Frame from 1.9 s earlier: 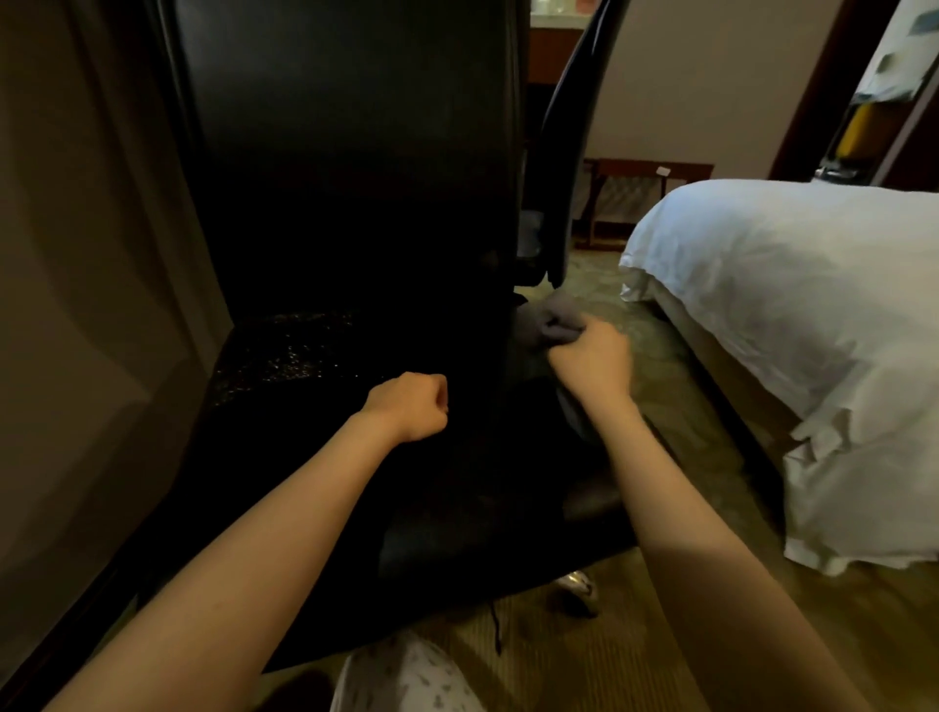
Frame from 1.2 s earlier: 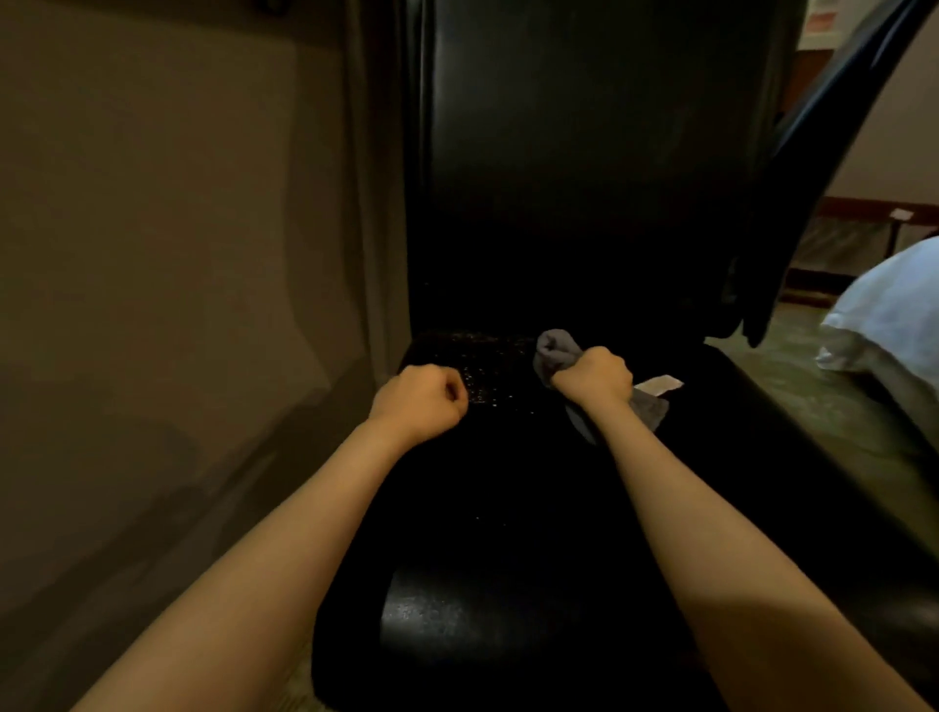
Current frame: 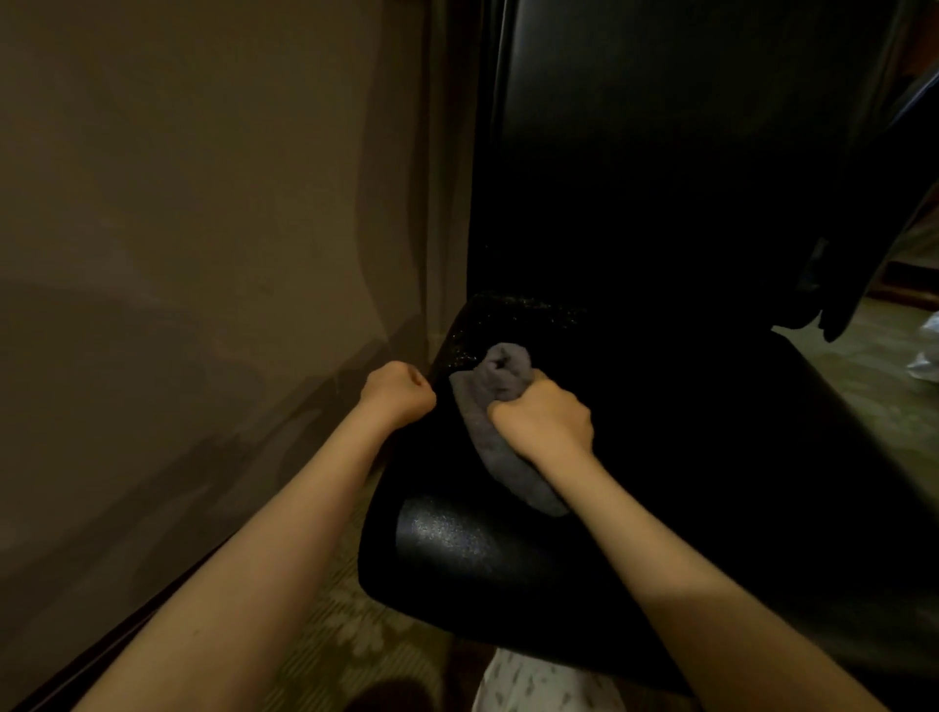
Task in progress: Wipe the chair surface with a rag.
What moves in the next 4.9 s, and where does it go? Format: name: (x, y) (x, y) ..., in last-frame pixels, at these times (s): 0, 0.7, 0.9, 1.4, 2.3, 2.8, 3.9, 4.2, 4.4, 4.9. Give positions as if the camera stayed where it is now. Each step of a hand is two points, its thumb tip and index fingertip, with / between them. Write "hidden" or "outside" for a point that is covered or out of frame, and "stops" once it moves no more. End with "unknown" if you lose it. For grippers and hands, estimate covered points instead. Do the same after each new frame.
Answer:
gray rag with white tag: (506, 411) (556, 331) (452, 324) (589, 301) (483, 276) (551, 291) (475, 307) (523, 275) (527, 297) (488, 289)
left hand: (427, 394)/(431, 402) (467, 395)/(458, 392) (467, 395)/(450, 400) (463, 386)/(462, 392) (523, 372)/(511, 358) (526, 373)/(514, 357) (460, 357)/(435, 351) (459, 356)/(436, 357) stops
right hand: (496, 396)/(519, 384) (545, 329)/(569, 320) (446, 314)/(466, 317) (601, 271)/(621, 259) (470, 274)/(476, 256) (534, 289)/(546, 286) (461, 301)/(482, 298) (506, 273)/(524, 265) (515, 296)/(529, 283) (476, 288)/(485, 269)

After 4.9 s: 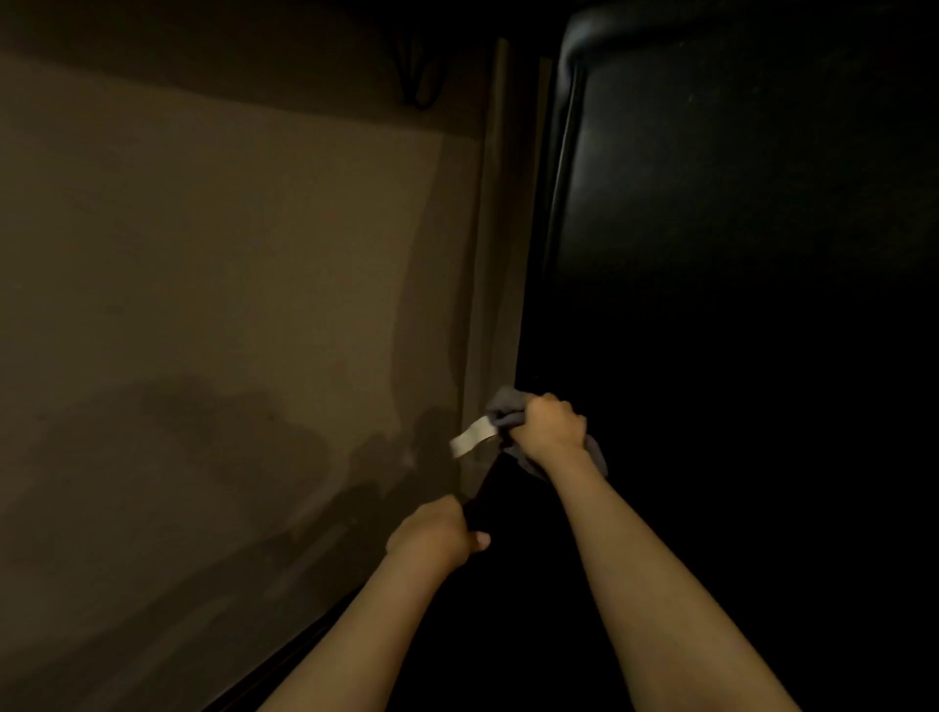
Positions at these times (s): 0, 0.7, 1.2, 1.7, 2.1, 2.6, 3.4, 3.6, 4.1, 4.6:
gray rag with white tag: (531, 427) (584, 415) (855, 492) (513, 446) (643, 444) (533, 480) (891, 568) outside outside outside
left hand: (483, 533)/(457, 525) (488, 514)/(466, 505) (488, 505)/(467, 497) (485, 512)/(465, 500) (487, 503)/(474, 487) (462, 509)/(435, 501) (721, 604)/(699, 548) (797, 642)/(761, 569) (873, 687)/(818, 596) (627, 526)/(619, 496)
right hand: (516, 426)/(528, 403) (574, 419)/(578, 394) (843, 499)/(877, 503) (494, 426)/(517, 423) (624, 421)/(645, 428) (519, 455)/(544, 458) (882, 554)/(886, 531) outside outside outside

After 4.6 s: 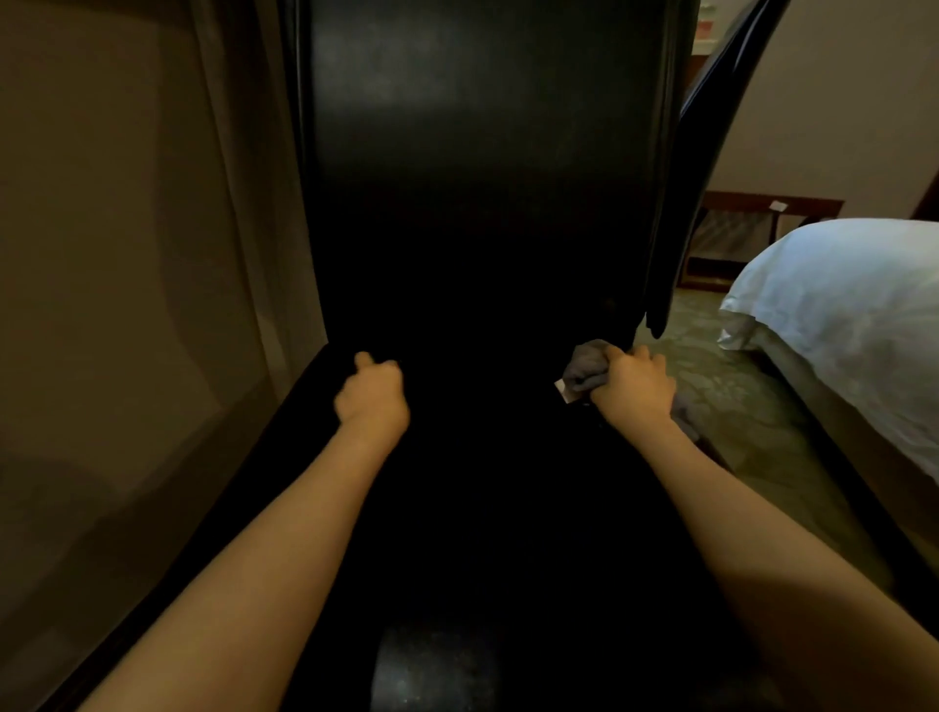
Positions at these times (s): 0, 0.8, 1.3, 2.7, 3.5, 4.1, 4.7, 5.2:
gray rag with white tag: (610, 382) (551, 377) (550, 385) outside outside outside outside outside
left hand: (398, 395)/(394, 376) (485, 432)/(473, 384) (475, 431)/(472, 380) outside outside outside outside outside
right hand: (601, 380)/(599, 348) (532, 382)/(542, 370) (533, 389)/(538, 378) outside outside outside outside outside

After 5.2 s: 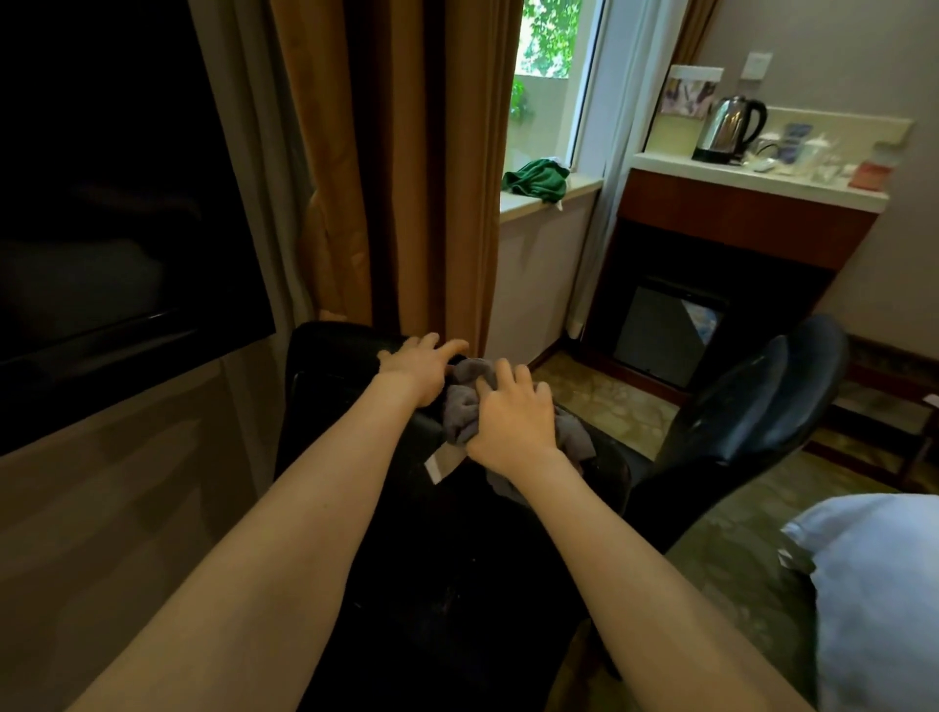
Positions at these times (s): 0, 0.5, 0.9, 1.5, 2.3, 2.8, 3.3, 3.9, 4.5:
gray rag with white tag: (499, 421) (511, 452) (488, 457) (426, 438) (338, 413) (295, 407) (285, 465) (313, 482) (354, 435)
left hand: (435, 376)/(460, 339) (444, 364)/(452, 342) (444, 357)/(452, 339) (416, 346)/(424, 330) (270, 340)/(293, 315) (256, 335)/(285, 310) (270, 353)/(285, 307) (285, 370)/(284, 312) (279, 397)/(284, 342)
right hand: (461, 422)/(477, 376) (482, 463)/(503, 410) (462, 479)/(483, 428) (405, 425)/(412, 401) (294, 422)/(321, 386) (260, 414)/(268, 380) (242, 480)/(240, 444) (285, 499)/(274, 467) (338, 478)/(332, 434)

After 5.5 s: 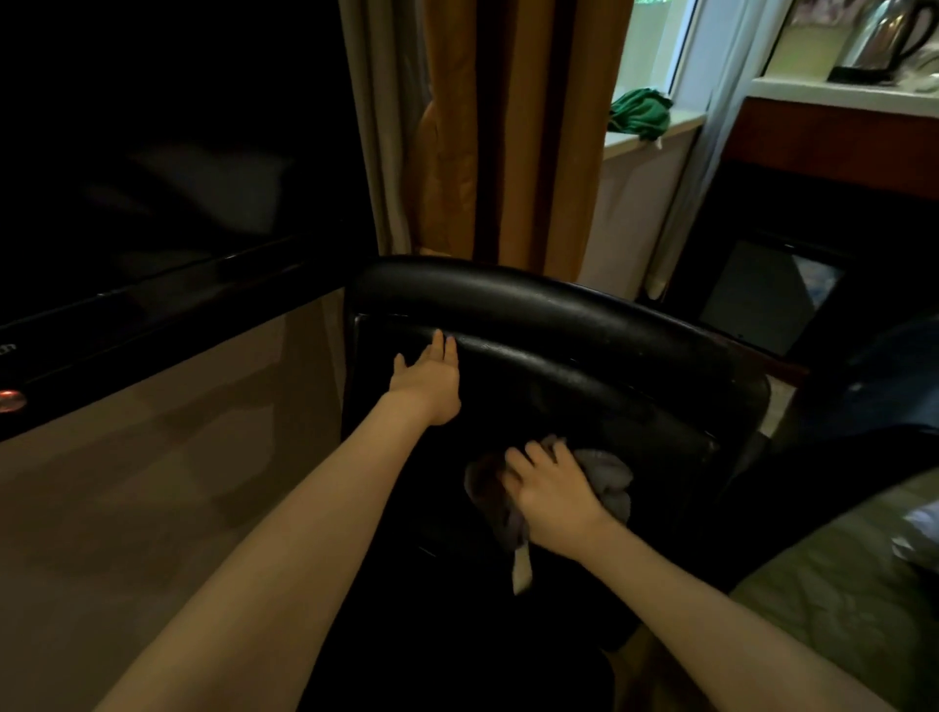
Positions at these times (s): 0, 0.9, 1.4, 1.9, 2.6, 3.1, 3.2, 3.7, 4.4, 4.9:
gray rag with white tag: (543, 492) (579, 401) (700, 479) (683, 397) (728, 521) (641, 482) (632, 450) (551, 403) (419, 351) (372, 349)
left hand: (443, 394)/(448, 332) (490, 402)/(493, 333) (480, 402)/(493, 339) (572, 407)/(568, 365) (567, 427)/(565, 392) (538, 430)/(535, 374) (536, 428)/(530, 361) (494, 387)/(480, 336) (377, 370)/(357, 343) (337, 375)/(319, 357)
right hand: (530, 537)/(520, 488) (532, 402)/(565, 350) (656, 473)/(690, 428) (648, 408)/(657, 349) (688, 527)/(708, 474) (607, 469)/(639, 414) (580, 431)/(628, 389) (511, 377)/(541, 357) (379, 339)/(405, 325) (333, 349)/(351, 309)

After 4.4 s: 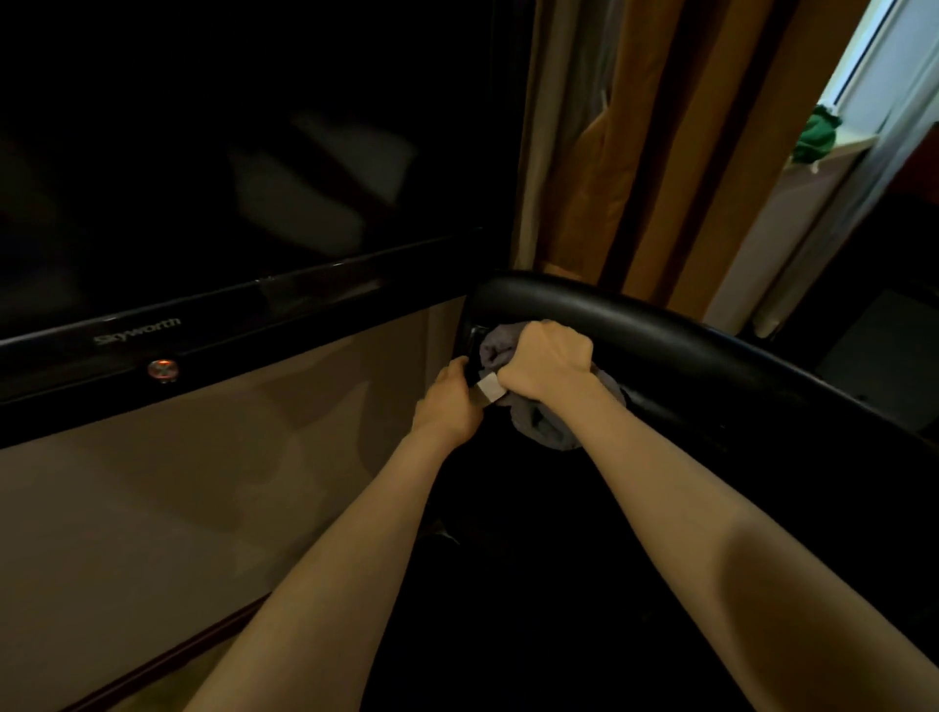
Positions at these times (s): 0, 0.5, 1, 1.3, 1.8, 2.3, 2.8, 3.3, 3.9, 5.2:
gray rag with white tag: (538, 382) (482, 366) (480, 441) (484, 388) (521, 593) (558, 603) (598, 555) outside outside (908, 628)
left hand: (487, 392)/(468, 357) (444, 387)/(427, 364) (429, 442)/(399, 394) (411, 463)/(390, 417) (399, 524)/(384, 484) (432, 548)/(427, 508) (548, 520)/(546, 471) (612, 570)/(644, 504) (634, 586)/(642, 509) (817, 588)/(829, 487)
right hand: (499, 363)/(527, 350) (445, 360)/(468, 321) (441, 441)/(450, 392) (466, 408)/(467, 357) (484, 591)/(483, 577) (517, 600)/(511, 584) (546, 555)/(534, 517) outside/(674, 694) outside/(687, 684) (889, 633)/outside

